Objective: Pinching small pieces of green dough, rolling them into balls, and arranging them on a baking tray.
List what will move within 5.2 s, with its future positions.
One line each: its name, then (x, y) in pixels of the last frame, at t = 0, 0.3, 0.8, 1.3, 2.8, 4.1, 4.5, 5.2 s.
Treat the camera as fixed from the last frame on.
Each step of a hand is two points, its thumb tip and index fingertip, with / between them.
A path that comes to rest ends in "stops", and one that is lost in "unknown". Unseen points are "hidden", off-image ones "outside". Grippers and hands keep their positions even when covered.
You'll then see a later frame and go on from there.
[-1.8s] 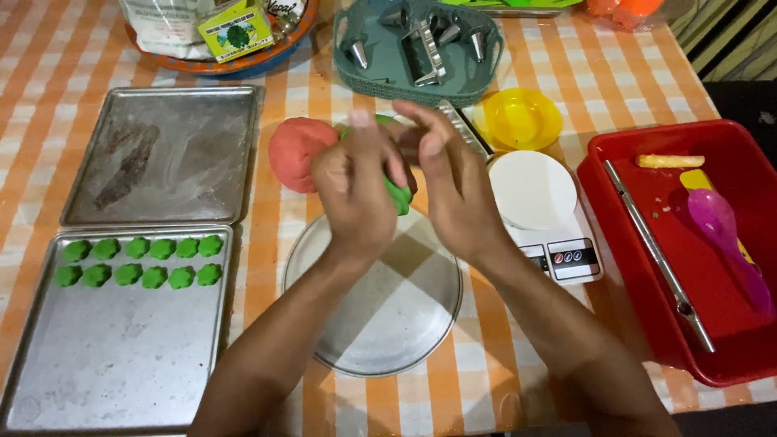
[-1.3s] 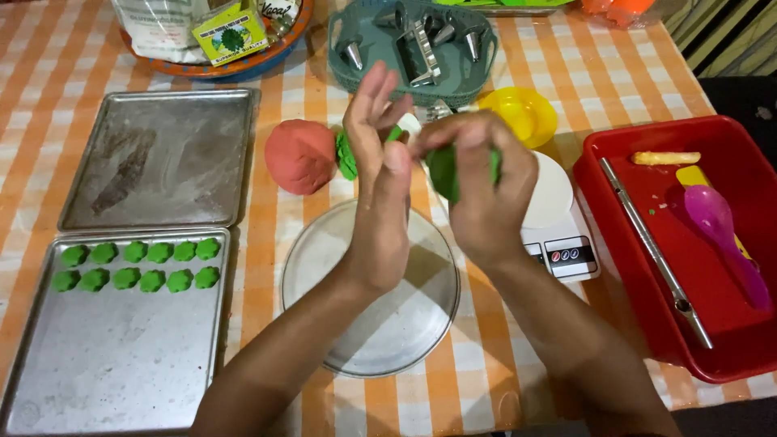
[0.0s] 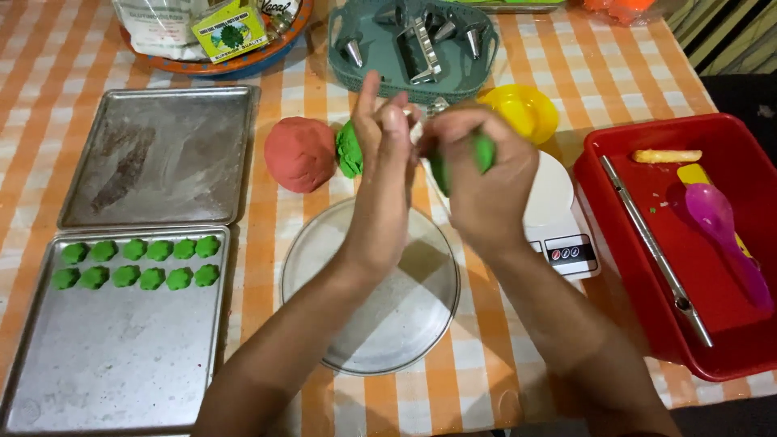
small lump of green dough: (461, 161) (469, 164) (377, 178) (457, 154) (431, 152) (403, 161) (458, 147) (360, 167)
left hand: (387, 122)/(370, 75) (497, 199)/(485, 111) (341, 109)/(395, 167) (383, 133)/(371, 66) (355, 131)/(404, 75) (370, 123)/(381, 86) (416, 141)/(369, 64) (379, 126)/(398, 181)
right hand: (445, 123)/(427, 136) (537, 79)/(464, 135) (419, 132)/(408, 95) (443, 110)/(424, 116) (419, 135)/(403, 103) (394, 192)/(391, 101) (433, 114)/(422, 108) (451, 120)/(396, 120)

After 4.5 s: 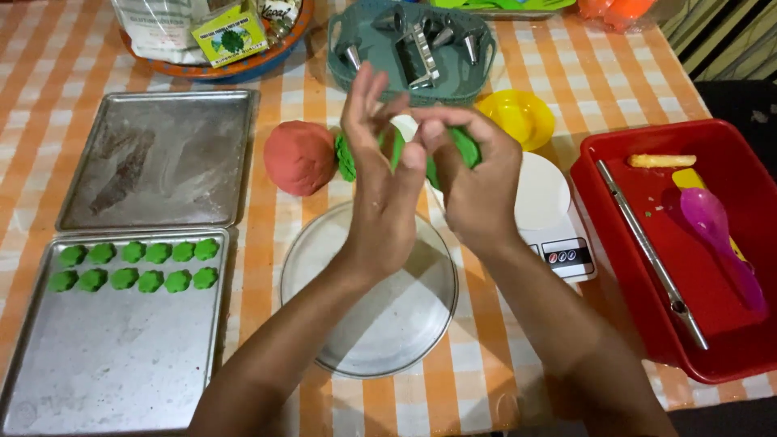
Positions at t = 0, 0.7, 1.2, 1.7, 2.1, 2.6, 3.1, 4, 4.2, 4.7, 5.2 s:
small lump of green dough: (453, 152) (357, 172) (450, 164) (402, 161) (394, 171) (455, 164) (395, 156) (488, 182) (445, 170) (382, 177) (451, 166)
left hand: (411, 146)/(365, 71) (375, 131)/(394, 185) (387, 125)/(373, 79) (464, 184)/(444, 137) (377, 110)/(404, 112) (414, 142)/(368, 78) (449, 162)/(429, 137) (427, 156)/(398, 75) (472, 207)/(465, 120) (358, 115)/(394, 178) (388, 124)/(378, 78)
right hand: (428, 119)/(417, 114) (446, 125)/(392, 125) (440, 119)/(425, 144) (489, 93)/(386, 114) (396, 164)/(393, 93) (442, 106)/(428, 100) (484, 96)/(387, 115) (546, 87)/(488, 178) (503, 80)/(420, 103) (424, 126)/(406, 109) (459, 105)/(434, 143)

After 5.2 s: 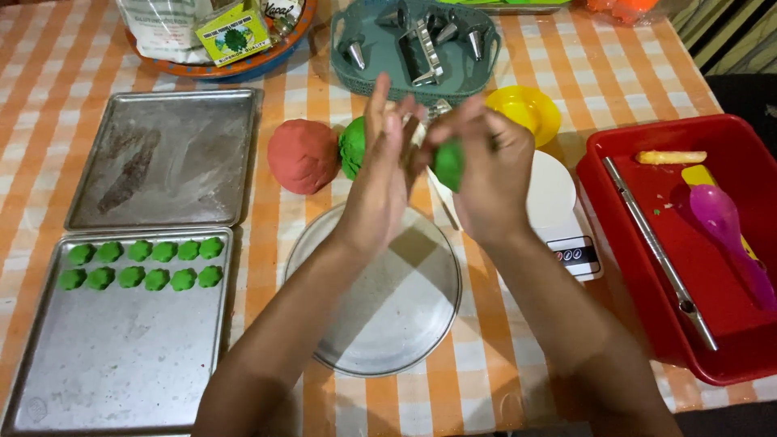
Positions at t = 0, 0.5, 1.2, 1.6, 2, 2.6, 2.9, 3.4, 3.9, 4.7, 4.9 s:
small lump of green dough: (452, 164) (404, 163) (437, 176) (463, 154) (355, 164) (440, 196) (480, 173) (381, 178) (448, 165) (390, 154) (367, 187)
left hand: (387, 122)/(378, 75) (460, 185)/(444, 130) (365, 131)/(383, 87) (437, 168)/(437, 100) (371, 128)/(387, 138) (365, 142)/(395, 84) (440, 175)/(430, 96) (428, 150)/(404, 173) (399, 153)/(394, 83) (453, 173)/(428, 125) (381, 144)/(406, 181)
right hand: (459, 102)/(434, 141) (490, 91)/(377, 104) (399, 153)/(377, 136) (502, 86)/(449, 137) (446, 114)/(401, 153) (409, 179)/(389, 163) (520, 82)/(482, 160) (451, 117)/(387, 112) (420, 130)/(409, 104) (503, 96)/(388, 106) (447, 127)/(376, 168)

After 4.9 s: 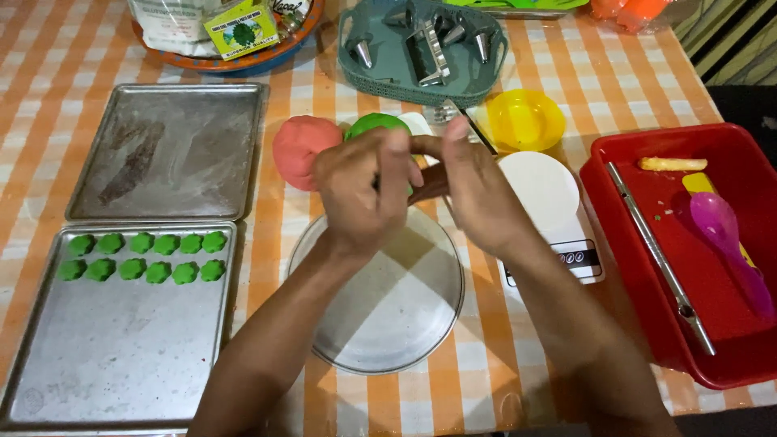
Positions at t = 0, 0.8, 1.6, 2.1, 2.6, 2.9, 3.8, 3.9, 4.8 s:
small lump of green dough: (380, 183) (482, 174) (384, 170) (481, 157) (424, 169) (388, 177) (440, 153) (445, 155) (483, 169)
left hand: (397, 140)/(417, 178) (447, 172)/(425, 85) (354, 101)/(401, 170) (412, 132)/(418, 87) (459, 166)/(448, 133) (370, 93)/(399, 166) (496, 197)/(480, 121) (471, 183)/(457, 142) (452, 165)/(408, 69)
right hand: (462, 125)/(385, 166) (536, 87)/(485, 151) (437, 128)/(410, 110) (510, 93)/(469, 135) (498, 87)/(390, 120) (424, 134)/(414, 106) (511, 79)/(416, 113) (496, 92)/(393, 136) (529, 77)/(484, 167)

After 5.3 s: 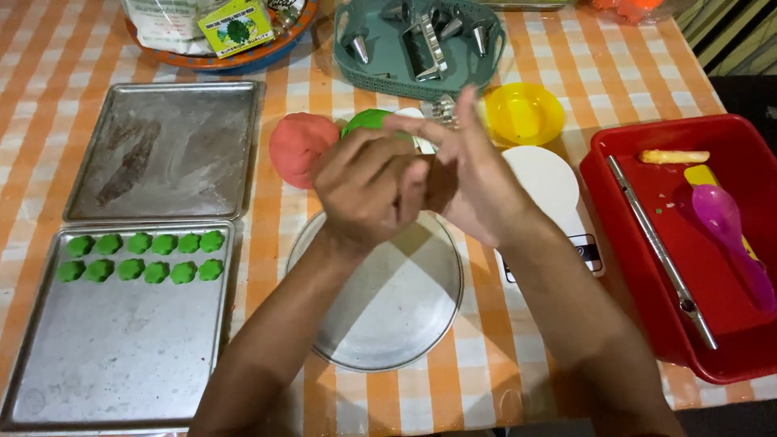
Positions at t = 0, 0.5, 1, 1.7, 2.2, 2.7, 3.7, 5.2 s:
small lump of green dough: (462, 163) (444, 160) (440, 148) (428, 152) (475, 166) (469, 160) (458, 148) (431, 156)
left hand: (419, 164)/(417, 163) (376, 119)/(399, 80) (500, 194)/(483, 121) (369, 114)/(414, 85) (436, 138)/(435, 88) (399, 143)/(406, 168) (459, 162)/(465, 114) (493, 195)/(469, 123)
right hand: (471, 91)/(375, 125) (409, 138)/(390, 112) (501, 78)/(414, 95) (409, 141)/(400, 100) (507, 77)/(475, 155) (456, 105)/(374, 128) (503, 83)/(459, 146) (500, 78)/(390, 107)

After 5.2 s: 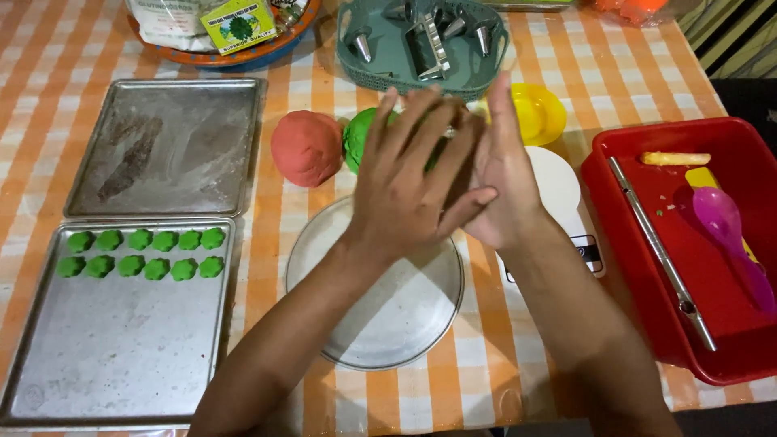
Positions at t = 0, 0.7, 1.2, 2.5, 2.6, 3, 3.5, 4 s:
small lump of green dough: (435, 155) (448, 168) (478, 165) (442, 154) (429, 162) (393, 169) (490, 177) hidden
left hand: (496, 196)/(472, 123) (407, 127)/(444, 103) (503, 204)/(496, 116) (497, 196)/(490, 125) (489, 184)/(467, 132) (370, 88)/(405, 143) (433, 145)/(407, 70) (421, 157)/(410, 164)
right hand: (505, 78)/(394, 107) (416, 140)/(399, 118) (531, 69)/(475, 129) (521, 72)/(422, 109) (503, 83)/(393, 119) (405, 151)/(399, 94) (550, 77)/(486, 168) (458, 102)/(359, 135)

